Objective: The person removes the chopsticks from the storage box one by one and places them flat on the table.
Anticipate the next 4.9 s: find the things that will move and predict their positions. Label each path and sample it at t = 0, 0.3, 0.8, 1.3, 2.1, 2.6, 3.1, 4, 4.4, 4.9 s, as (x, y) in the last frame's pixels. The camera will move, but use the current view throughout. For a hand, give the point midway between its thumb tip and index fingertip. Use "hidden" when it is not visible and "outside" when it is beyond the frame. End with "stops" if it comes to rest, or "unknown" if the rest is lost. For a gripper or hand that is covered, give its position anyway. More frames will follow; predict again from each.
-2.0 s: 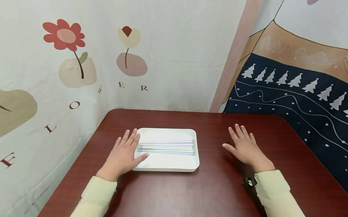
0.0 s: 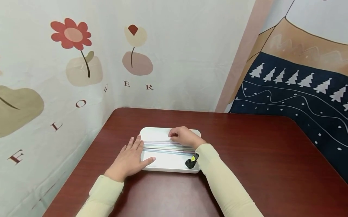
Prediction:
pale green chopstick: (171, 141) (171, 141) (171, 141) (171, 141) (171, 140) (171, 138) (172, 130) (227, 120) (234, 126) (234, 127)
right hand: (165, 139) (165, 140) (165, 141) (164, 142) (163, 142) (162, 138) (163, 131) (218, 120) (226, 126) (220, 123)

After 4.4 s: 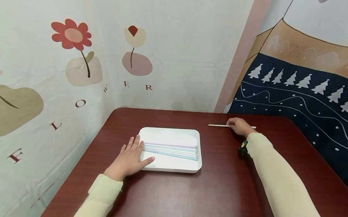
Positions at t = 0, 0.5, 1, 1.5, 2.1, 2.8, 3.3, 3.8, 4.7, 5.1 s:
pink chopstick: (170, 144) (170, 144) (170, 144) (170, 144) (170, 144) (170, 143) (170, 137) (182, 122) (233, 130) (233, 130)
right hand: (225, 126) (219, 124) (181, 128) (161, 140) (161, 144) (159, 144) (158, 139) (174, 123) (223, 130) (224, 131)

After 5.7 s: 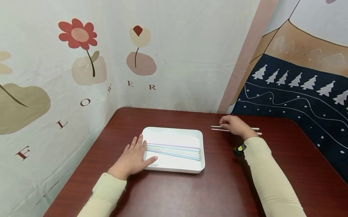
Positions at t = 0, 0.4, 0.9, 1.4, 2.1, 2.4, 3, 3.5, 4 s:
purple chopstick: (173, 146) (173, 146) (173, 146) (173, 146) (173, 144) (173, 143) (176, 133) (219, 126) (238, 133)
right hand: (216, 126) (187, 129) (163, 142) (163, 145) (163, 145) (164, 144) (166, 134) (209, 126) (229, 132)

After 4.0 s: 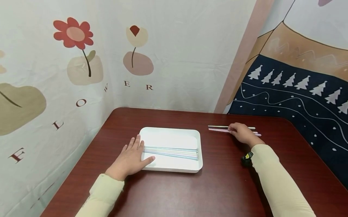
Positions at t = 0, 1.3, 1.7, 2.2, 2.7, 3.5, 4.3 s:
cream chopstick: (171, 148) (171, 148) (171, 148) (171, 148) (171, 146) (171, 142) (201, 124)
right hand: (225, 132) (181, 129) (162, 140) (162, 144) (163, 145) (159, 142) (191, 125)

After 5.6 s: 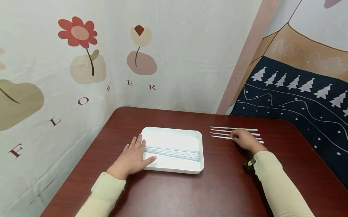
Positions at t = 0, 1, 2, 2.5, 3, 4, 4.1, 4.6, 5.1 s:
light blue chopstick: (172, 149) (172, 149) (172, 149) (172, 147) (172, 146) (216, 127) (226, 128) (239, 141) (239, 143)
right hand: (228, 139) (179, 132) (162, 149) (162, 148) (161, 147) (206, 128) (215, 129) (230, 141) (229, 143)

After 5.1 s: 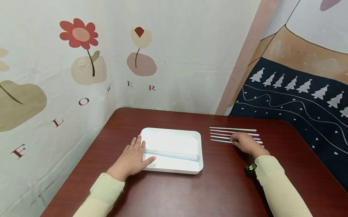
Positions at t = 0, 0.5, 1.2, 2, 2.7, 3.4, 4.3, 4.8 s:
pale green chopstick: (172, 152) (172, 152) (172, 152) (172, 152) (172, 148) (174, 142) (228, 136) (238, 144)
right hand: (228, 143) (215, 134) (166, 141) (162, 150) (161, 149) (165, 142) (211, 136) (230, 145)

